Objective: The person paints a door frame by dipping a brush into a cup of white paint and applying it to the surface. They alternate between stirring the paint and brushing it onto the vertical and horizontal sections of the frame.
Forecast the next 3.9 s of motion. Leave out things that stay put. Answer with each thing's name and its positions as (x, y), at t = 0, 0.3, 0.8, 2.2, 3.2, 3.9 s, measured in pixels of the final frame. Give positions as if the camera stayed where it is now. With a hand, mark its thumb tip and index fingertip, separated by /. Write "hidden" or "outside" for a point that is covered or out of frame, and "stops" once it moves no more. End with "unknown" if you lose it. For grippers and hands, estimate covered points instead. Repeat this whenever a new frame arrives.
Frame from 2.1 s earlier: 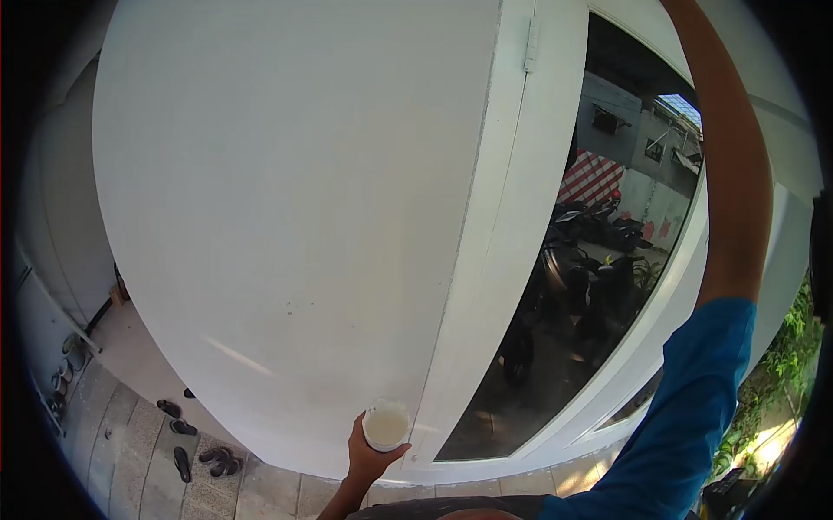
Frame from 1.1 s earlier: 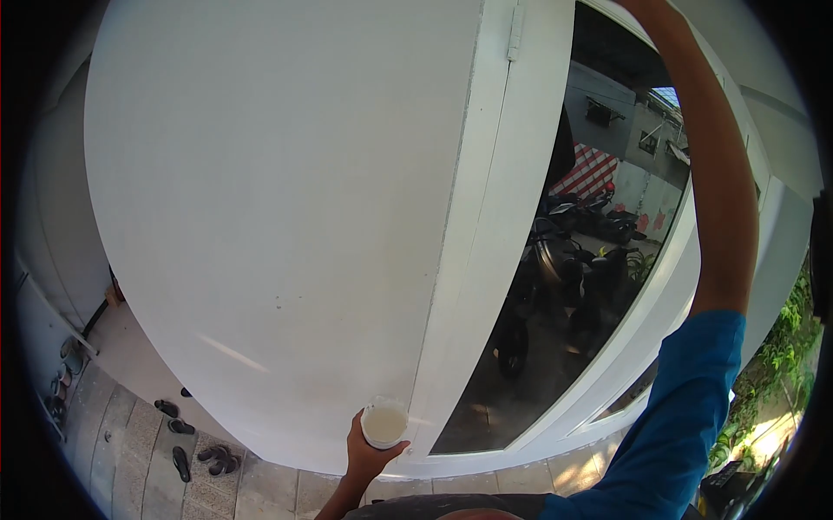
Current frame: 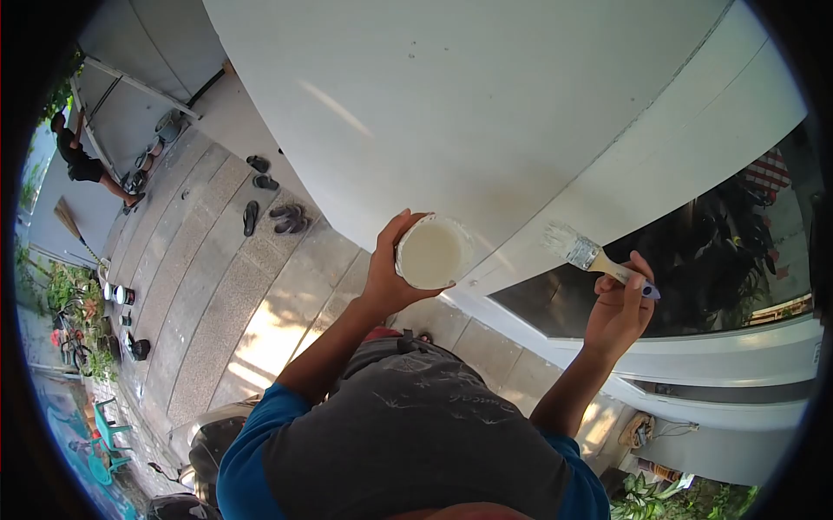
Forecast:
small plastic cup of white paint: (433, 252) (444, 248) (425, 257) (436, 224) (430, 220) (438, 225)
wooden paintbrush with blue handle tip: (599, 261) (549, 272) (557, 247) (454, 208) (429, 208) (442, 210)
left hand: (448, 289)/(405, 211) (456, 288)/(421, 208) (437, 292)/(399, 219) (425, 262)/(441, 177) (414, 257)/(444, 174) (429, 262)/(439, 178)
right hand: (637, 275)/(630, 255) (572, 285)/(595, 259) (601, 261)/(595, 241) (456, 222)/(468, 205) (424, 213)/(438, 207) (444, 210)/(459, 202)

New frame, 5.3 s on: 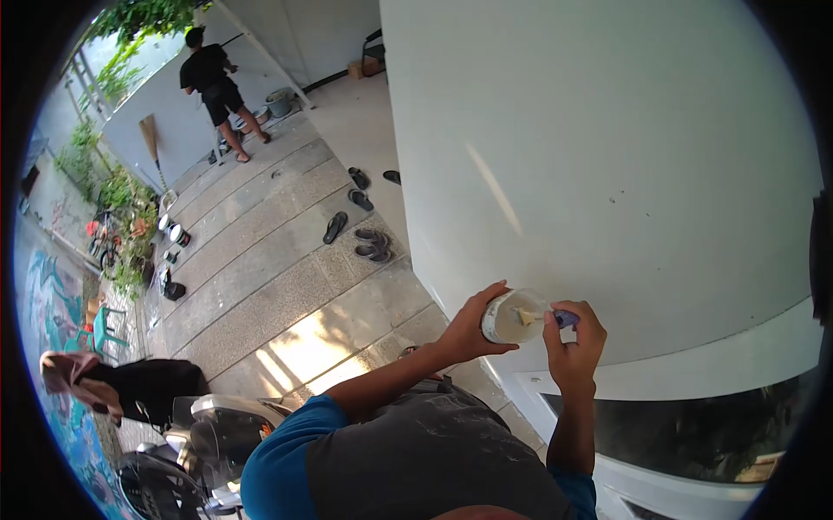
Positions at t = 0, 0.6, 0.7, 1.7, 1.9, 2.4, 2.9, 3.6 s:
small plastic cup of white paint: (515, 316) (485, 272) (484, 270) (547, 329) (563, 339) (587, 361) (596, 378) (599, 370)
wooden paintbrush with blue handle tip: (543, 316) (503, 265) (499, 266) (577, 337) (595, 353) (634, 395) (641, 411) hidden
left hand: (512, 349)/(502, 282) (479, 307)/(480, 234) (476, 303)/(480, 232) (533, 361)/(560, 295) (550, 372)/(576, 305) (574, 391)/(597, 323) (580, 408)/(608, 341) (582, 408)/(610, 339)
right hand: (545, 315)/(554, 307) (505, 266)/(515, 258) (501, 267)/(513, 259) (574, 335)/(588, 336) (593, 351)/(606, 352) (651, 397)/(653, 397) (666, 424)/(664, 423) unknown

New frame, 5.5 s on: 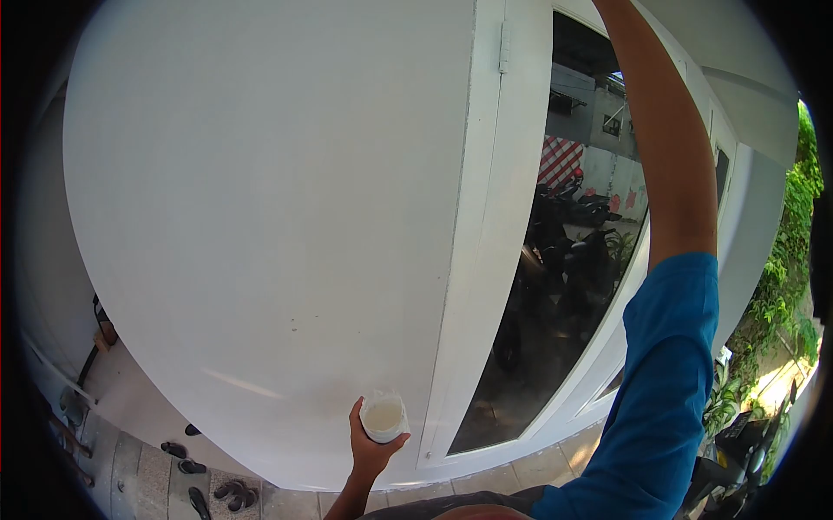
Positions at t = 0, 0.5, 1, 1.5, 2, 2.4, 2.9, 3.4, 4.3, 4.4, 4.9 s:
small plastic cup of white paint: hidden (390, 413) (391, 411) (388, 416) (311, 444) (264, 453) (235, 454) (228, 451) (222, 454) (221, 456) (216, 459)
wooden paintbrush with blue handle tip: hidden (630, 5) (596, 55) (505, 179) (364, 358) (250, 442) (221, 451) (207, 437) (203, 447) (202, 448) (198, 457)

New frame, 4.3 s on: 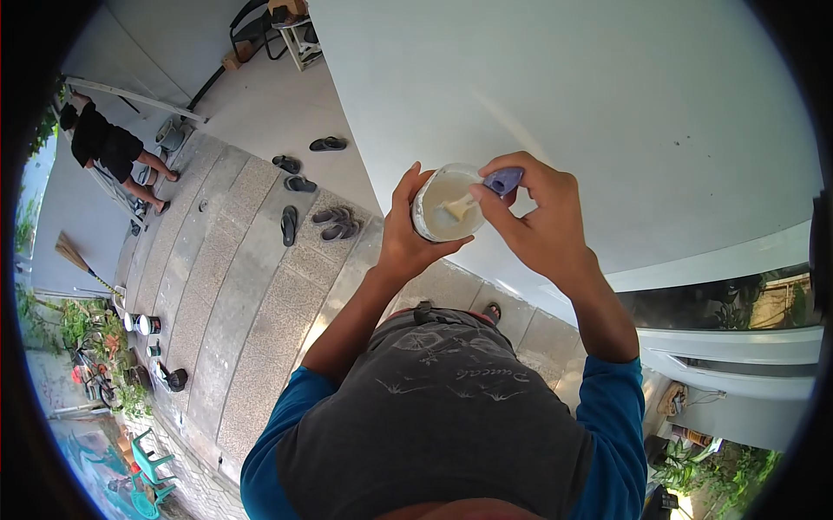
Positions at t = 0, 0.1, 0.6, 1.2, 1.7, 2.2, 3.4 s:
small plastic cup of white paint: (452, 203) (448, 204) (442, 208) (435, 216) (438, 220) (446, 223) (580, 247)
wooden paintbrush with blue handle tip: (475, 196) (471, 195) (454, 209) (442, 219) (449, 225) (466, 223) (674, 250)
left hand: (469, 242)/(416, 162) (467, 242)/(415, 163) (465, 243)/(410, 167) (459, 250)/(402, 175) (461, 257)/(403, 180) (467, 260)/(412, 181) (583, 288)/(570, 200)
right hand: (474, 191)/(488, 178) (465, 197)/(478, 183) (453, 209)/(463, 195) (439, 219)/(450, 204) (446, 226)/(457, 211) (463, 221)/(475, 204) (710, 254)/(701, 251)

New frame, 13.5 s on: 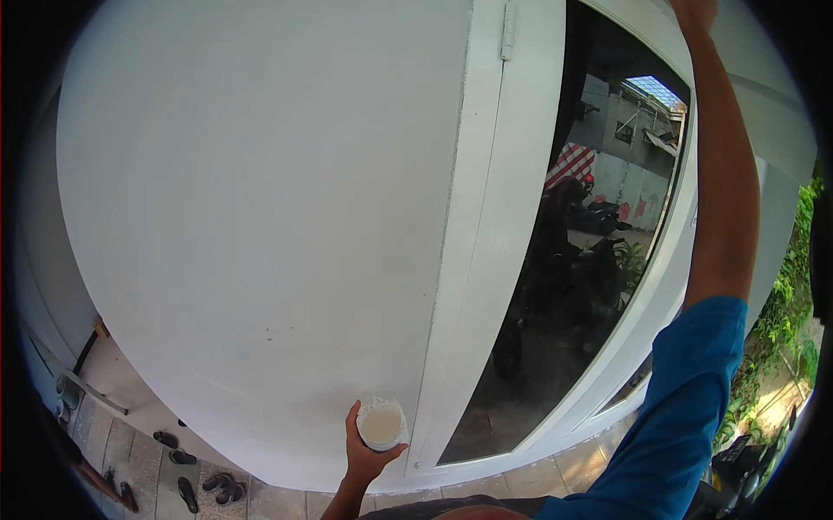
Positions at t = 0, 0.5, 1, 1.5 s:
small plastic cup of white paint: hidden (382, 424) (381, 424) (355, 435)
wooden paintbrush with blue handle tip: hidden hidden (498, 335) (383, 412)
right hand: outside outside (539, 333)/(534, 311) (393, 409)/(392, 400)

